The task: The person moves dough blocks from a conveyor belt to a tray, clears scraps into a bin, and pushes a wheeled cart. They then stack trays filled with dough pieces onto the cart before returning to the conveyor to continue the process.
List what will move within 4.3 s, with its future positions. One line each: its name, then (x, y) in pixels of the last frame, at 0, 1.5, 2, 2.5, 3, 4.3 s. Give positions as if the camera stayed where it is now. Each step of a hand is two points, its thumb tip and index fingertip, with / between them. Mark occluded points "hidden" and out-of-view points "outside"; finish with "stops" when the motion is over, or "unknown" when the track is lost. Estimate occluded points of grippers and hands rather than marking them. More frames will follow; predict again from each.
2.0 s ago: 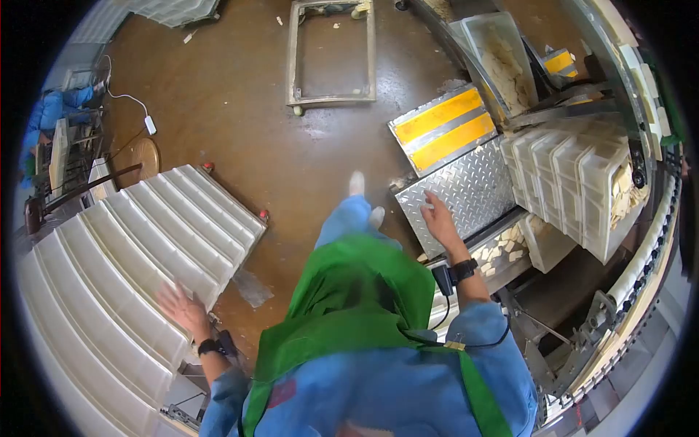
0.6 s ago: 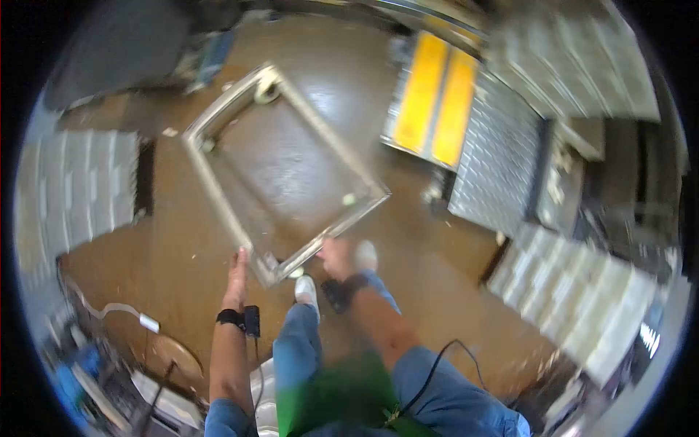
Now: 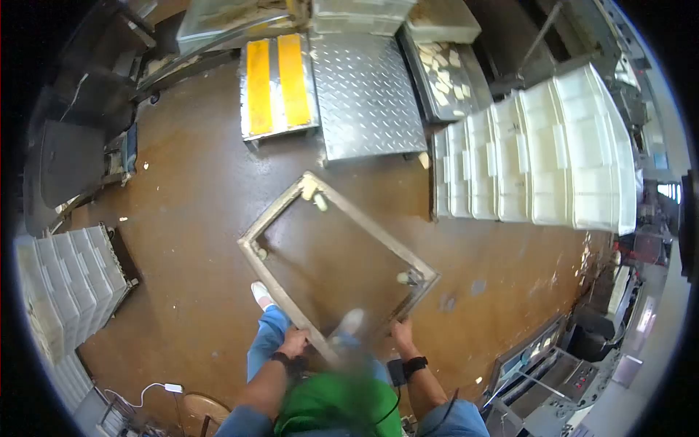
metal wheeled cart frame: (339, 268) (409, 234) (403, 195) stops
stack of white trays filled with dough scraps: (360, 13) (360, 13) (360, 13) outside outside (392, 36)
left hand: (308, 328)/(308, 323) (301, 266)/(282, 237) outside outside outside outside
right hand: (391, 318)/(394, 309) (390, 302)/(386, 299) (402, 55)/(392, 64) outside/(381, 1) (392, 9)/(380, 15) (431, 156)/(422, 161)

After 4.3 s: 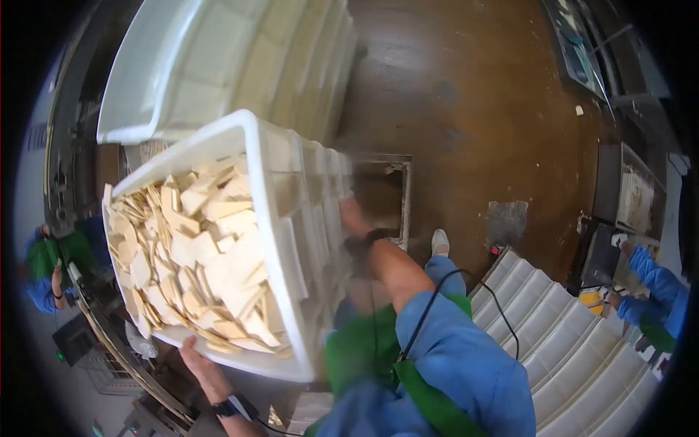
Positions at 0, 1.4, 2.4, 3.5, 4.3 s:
stack of white trays filled with dough scraps: (229, 246) (232, 241) (210, 369) outside outside
left hand: (192, 336)/(191, 326) (180, 364)/(204, 351) (215, 356)/(207, 340) outside (277, 419)/(268, 422)
right hand: (336, 200)/(341, 199) (340, 364)/(382, 290) (568, 216)/(583, 188) (377, 351)/(339, 320) (307, 429)/(305, 423)

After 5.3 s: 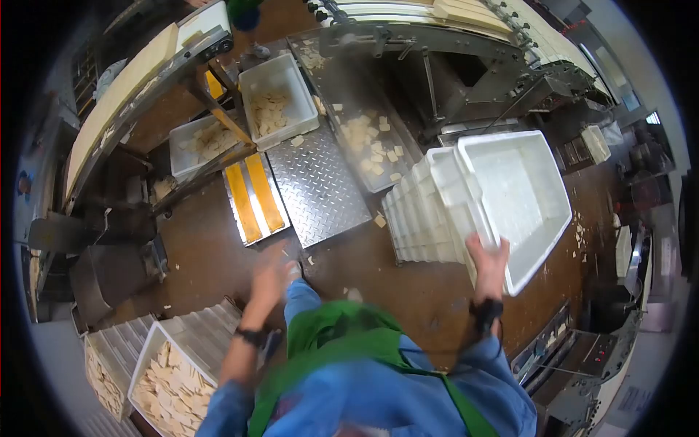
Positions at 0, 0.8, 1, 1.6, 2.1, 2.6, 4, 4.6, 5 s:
empty white plastic tray: (513, 205) (345, 150) (299, 103) (311, 45) (336, 56) (334, 74) outside stops
white tray partly filled with scraps: (277, 101) (277, 101) (277, 101) (277, 101) (274, 96) (278, 98) (277, 81) stops
left hand: (296, 266)/(283, 244) (309, 213)/(305, 184) (289, 163)/(283, 143) (311, 71)/(300, 74) (285, 112)/(291, 119) (304, 123)/(299, 124) (245, 117)/(246, 122) (174, 44)/(156, 52) (180, 63)/(163, 66)
right hand: (472, 239)/(490, 234) (400, 294)/(424, 287) (365, 203)/(388, 198) (375, 94)/(379, 88) (370, 74)/(382, 70) (367, 103)/(368, 104) (267, 73)/(276, 67) (187, 6)/(184, 4) (222, 3)/outside

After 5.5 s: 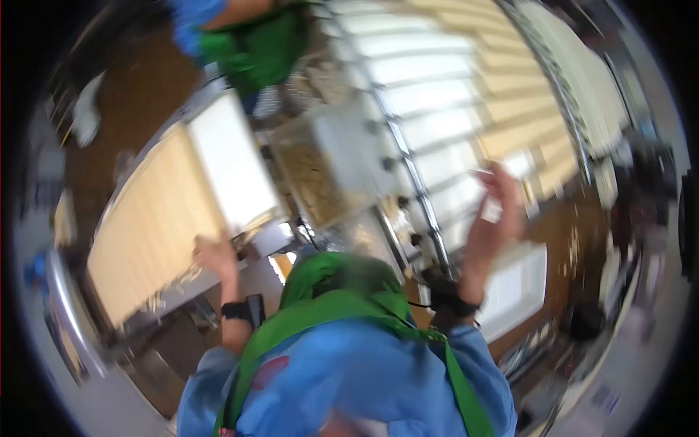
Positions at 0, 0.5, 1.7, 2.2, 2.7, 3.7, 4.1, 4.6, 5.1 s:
long beige dough block: (199, 184) (183, 191) (224, 163) (343, 94) (428, 66) (483, 40) stops
long beige dough block: hidden hidden hidden hidden (189, 198) (189, 198) (189, 198) (186, 203) (224, 175)
left hand: (223, 231)/(197, 237) (221, 238)/(194, 240) (246, 208)/(204, 207) (304, 145)/(286, 114) (404, 81)/(395, 54) (358, 90)/(354, 71) (231, 191)/(213, 180) (210, 243)/(187, 252) (227, 223)/(192, 217)
right hand: (487, 189)/(493, 162) (165, 143)/(153, 133) (219, 124)/(225, 114) (383, 55)/(403, 47) (455, 60)/(469, 63) (521, 195)/(529, 180) (242, 134)/(236, 112) (164, 163)/(163, 152) (228, 128)/(234, 118)

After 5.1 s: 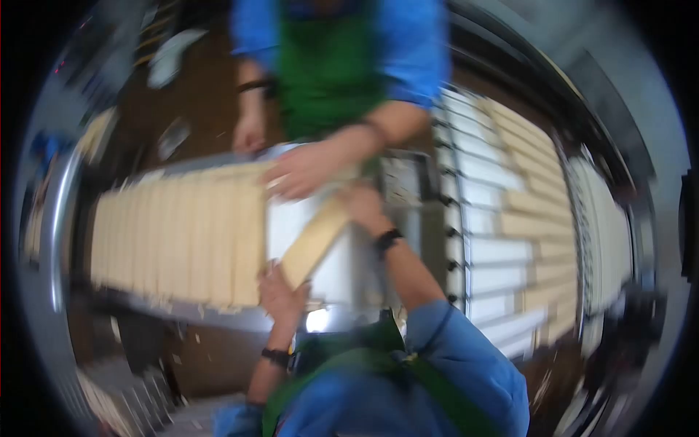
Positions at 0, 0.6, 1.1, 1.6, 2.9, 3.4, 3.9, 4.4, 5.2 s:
long beige dough block: (317, 238) (477, 253) (519, 251) (520, 251) (528, 254) stops
long beige dough block: hidden hidden hidden (291, 249) (281, 236) (365, 260) (515, 339) (536, 322) (551, 316)
left hand: (306, 286)/(274, 261) (432, 273)/(448, 243) (509, 263)/(510, 240) (474, 254)/(483, 236) (276, 282)/(246, 262) (314, 280)/(303, 255) (495, 361)/(508, 333) (517, 332)/(530, 314) (392, 318)/(390, 299)
right hand: (338, 197)/(345, 190) (517, 243)/(527, 241) (526, 251)/(539, 249) (497, 253)/(513, 241) (306, 185)/(318, 178) (398, 240)/(414, 237) (553, 336)/(554, 336) (548, 321)/(560, 320) (504, 306)/(520, 284)

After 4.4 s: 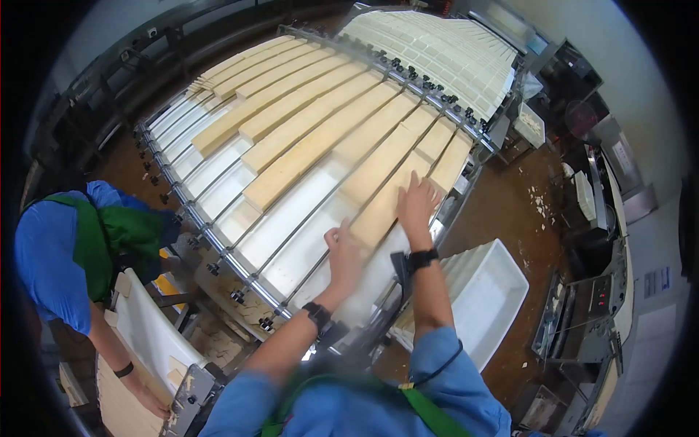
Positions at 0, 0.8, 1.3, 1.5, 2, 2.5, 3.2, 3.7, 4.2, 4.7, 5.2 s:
long beige dough block: (388, 204) (407, 177) (407, 177) (407, 177) (407, 177) (407, 177) (407, 177) (407, 177) (407, 177) hidden hidden
long beige dough block: hidden (113, 389) (112, 386) (118, 391) (122, 364) (143, 353) (379, 284) (400, 255) (420, 211) (395, 221) hidden
left hand: (354, 246)/(345, 217) (184, 364)/(165, 354) (153, 404)/(144, 414) (151, 401)/(142, 411) (150, 389)/(129, 384) (168, 370)/(145, 357) (374, 332)/(349, 297) (365, 306)/(353, 279) (369, 280)/(374, 246) (176, 374)/(155, 369) (151, 409)/(143, 419)
right hand: (399, 190)/(414, 174) (242, 272)/(226, 239) (111, 360)/(100, 349) (109, 355)/(102, 342) (130, 309)/(132, 296) (169, 313)/(176, 300) (415, 214)/(415, 218) (435, 191)/(436, 185) (393, 246)/(406, 214) (340, 272)/(342, 230) (113, 373)/(101, 363)

